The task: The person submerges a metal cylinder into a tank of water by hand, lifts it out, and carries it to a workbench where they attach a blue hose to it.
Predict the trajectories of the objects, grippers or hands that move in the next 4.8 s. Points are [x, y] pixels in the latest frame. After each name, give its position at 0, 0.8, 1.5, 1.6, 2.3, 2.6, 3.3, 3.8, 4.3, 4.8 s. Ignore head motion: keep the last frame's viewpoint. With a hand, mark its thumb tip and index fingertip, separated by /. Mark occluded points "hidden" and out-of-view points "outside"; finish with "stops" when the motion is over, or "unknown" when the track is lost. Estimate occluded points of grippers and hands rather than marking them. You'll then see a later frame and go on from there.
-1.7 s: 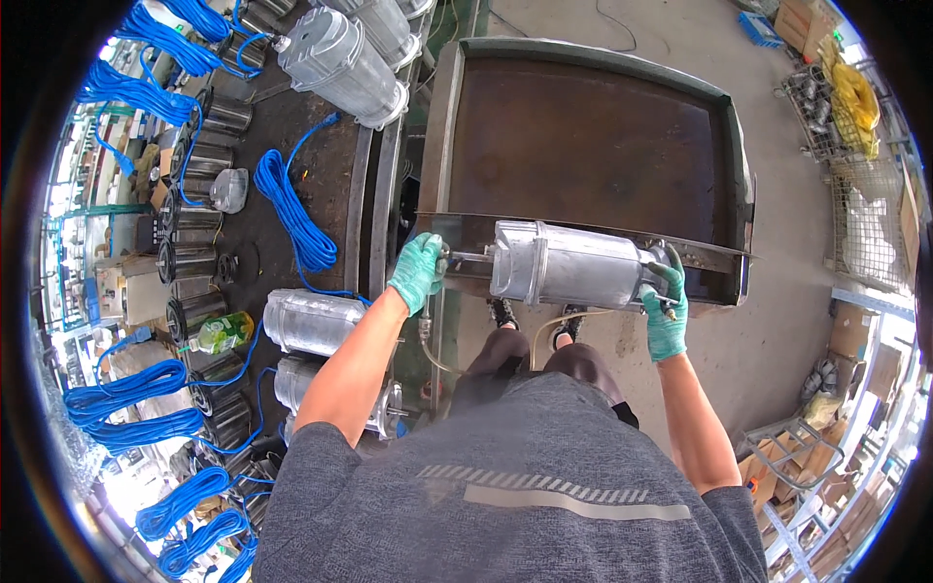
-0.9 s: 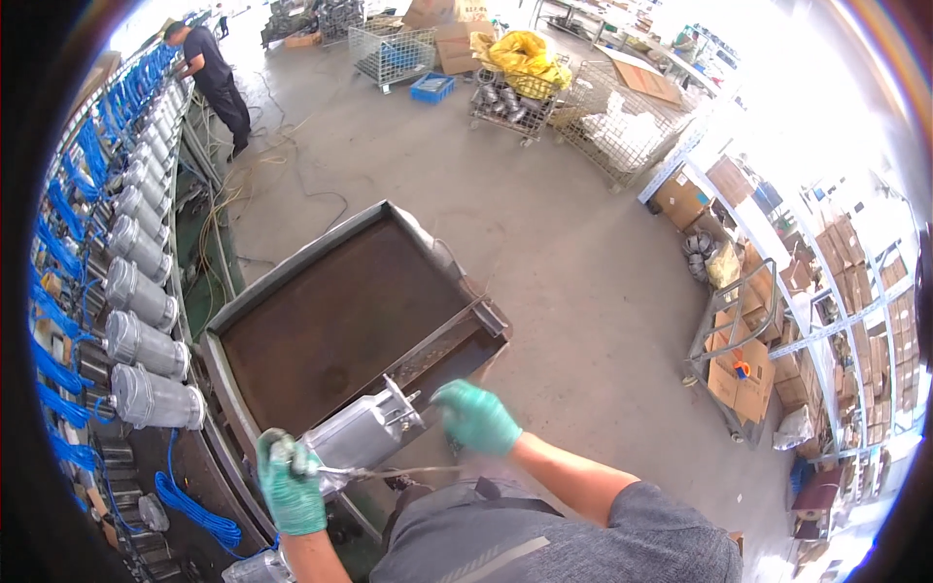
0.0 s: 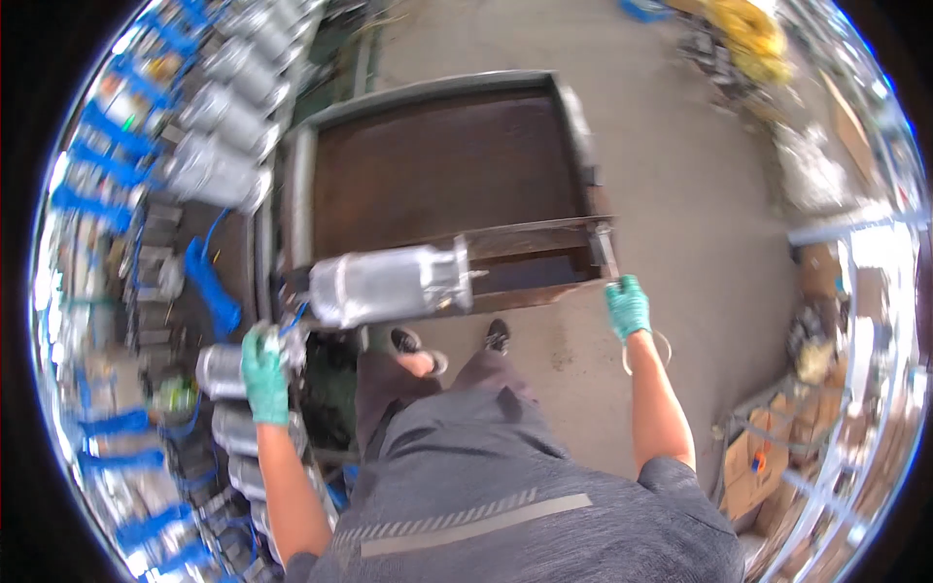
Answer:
silver metal cylinder motor housing: [388, 284] [372, 282] [373, 229] [379, 206] [427, 195] [424, 193] [437, 196] stops
air hose with metal nozzle: [608, 254] [563, 271] stops
coiled blue cable: [213, 289] [213, 275] [199, 269] [198, 267] [230, 250] stops
left hand: [273, 333]/[269, 321] [298, 327]/[288, 317] [271, 248]/[269, 255] [273, 243]/[271, 249] [332, 231]/[332, 234] [331, 229]/[330, 236] [332, 228]/[328, 237] stops
right hand: [613, 286]/[622, 287] [477, 306]/[478, 270] [498, 187]/[506, 192] [502, 156]/[511, 163] [482, 166]/[493, 159] [483, 176]/[493, 161] [504, 184]/[504, 174] [501, 178]/[504, 170] [512, 181]/[514, 171] [562, 181]/[572, 191]

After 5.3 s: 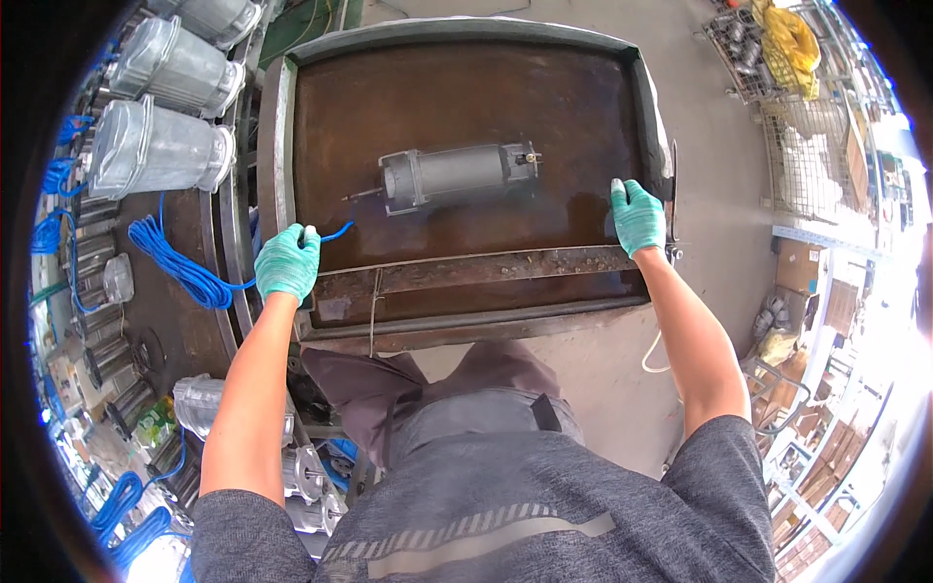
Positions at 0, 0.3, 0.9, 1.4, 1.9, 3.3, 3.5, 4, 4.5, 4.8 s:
coiled blue cable: [179, 267] [179, 265] [180, 264] [179, 266] [179, 265] [188, 262] stops
right hand: [616, 182]/[623, 194] [616, 183]/[621, 194] [616, 183]/[619, 193] [617, 183]/[621, 194] [568, 221]/[586, 227] [459, 510]/[474, 491] [459, 503]/[472, 487] [535, 280]/[558, 289] [626, 182]/[626, 205] [621, 183]/[622, 206]

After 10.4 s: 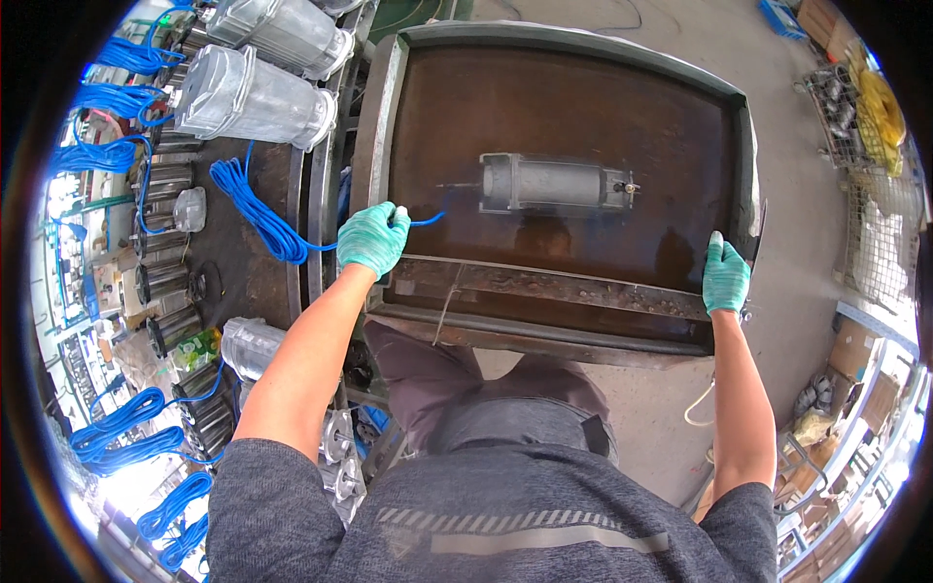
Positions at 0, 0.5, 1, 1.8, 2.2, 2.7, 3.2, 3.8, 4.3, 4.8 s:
silver metal cylinder motor housing: [554, 184] [554, 184] [554, 184] [554, 184] [554, 183] [557, 184] [557, 188] [558, 215] [552, 277] [535, 358]
left hand: [401, 208]/[390, 221] [399, 209]/[389, 222] [399, 208]/[389, 221] [406, 207]/[395, 221] [409, 207]/[401, 219] [409, 206]/[402, 219] [414, 206]/[402, 225] [426, 208]/[401, 219] [406, 192]/[387, 210] [250, 257]/[251, 280]
right hand: [717, 233]/[712, 257] [714, 234]/[711, 259] [714, 234]/[711, 258] [684, 209]/[697, 225] [633, 186]/[650, 185] [635, 188]/[650, 188] [634, 177]/[654, 175] [656, 183]/[678, 178] [731, 199]/[722, 172] [730, 351]/[703, 324]

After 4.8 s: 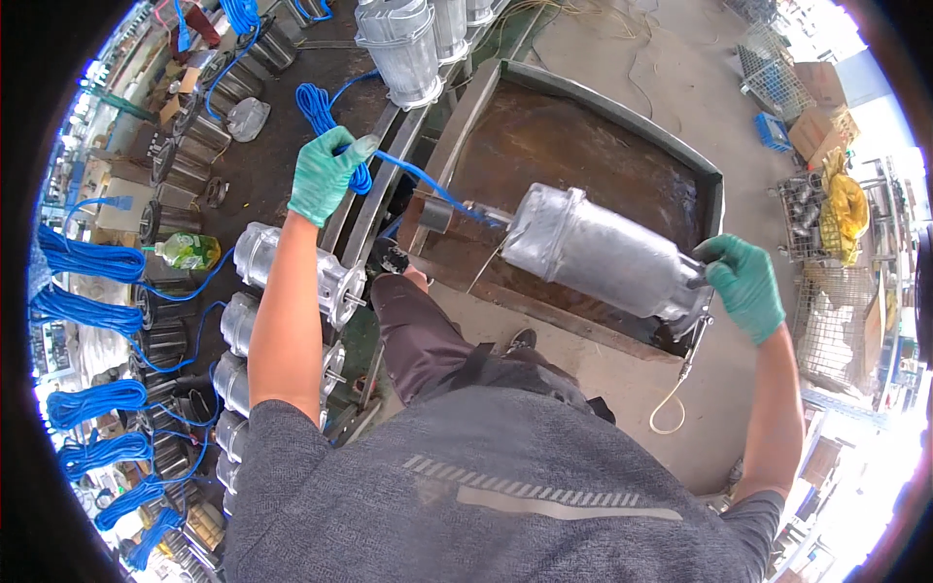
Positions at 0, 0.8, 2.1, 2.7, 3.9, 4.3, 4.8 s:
silver metal cylinder motor housing: [604, 257] [551, 283] stops
coiled blue cable: [332, 131] [310, 158] stops
small metal T-handle tool: [490, 213] [490, 213] [464, 251] [460, 253] [462, 251] [457, 251] [425, 232]
left hand: [376, 141]/[356, 163] [355, 239]/[347, 233] [455, 249]/[445, 238] [467, 240]/[453, 242] [455, 239]/[452, 249] [446, 237]/[445, 252] [412, 216]/[408, 237]
right hand: [716, 270]/[699, 256] [632, 304]/[623, 298] [629, 307]/[613, 302] stops

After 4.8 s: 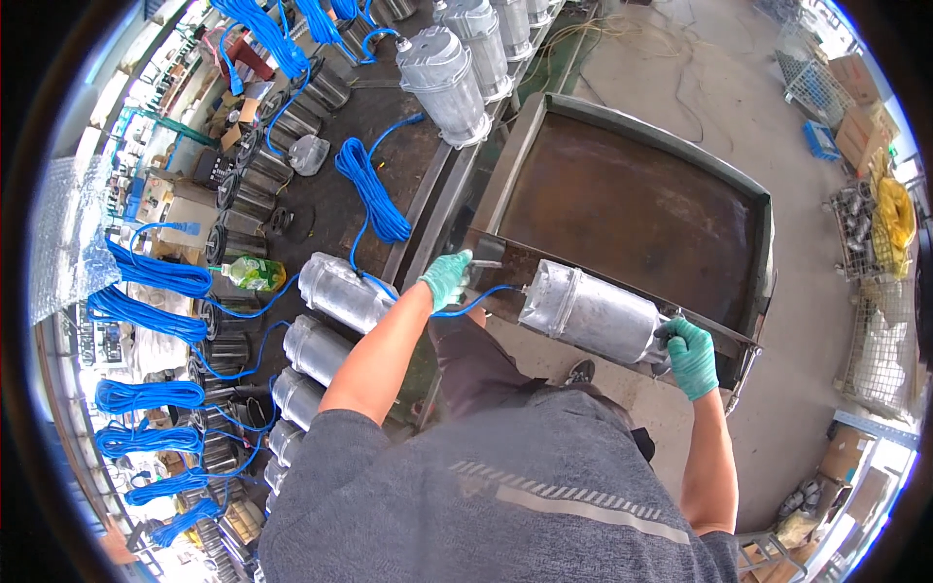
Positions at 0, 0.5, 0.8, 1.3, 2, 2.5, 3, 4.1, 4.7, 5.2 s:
small metal T-handle tool: [483, 264] [482, 245] stops
left hand: [470, 248]/[466, 268] [498, 264]/[489, 266] [543, 310]/[525, 270] [543, 304]/[526, 268] [546, 302]/[535, 269] [543, 304]/[532, 270] [540, 302]/[528, 270] [501, 293]/[495, 276] [498, 292]/[493, 273] [474, 282]/[470, 268]
right hand: [677, 341]/[660, 334] [675, 340]/[683, 337] [676, 355]/[676, 352] [658, 354]/[669, 338] [668, 362]/[676, 350] [677, 356]/[663, 318] [674, 363]/[667, 340] [677, 348]/[675, 328] [710, 348]/[712, 337] [743, 382]/[741, 385]

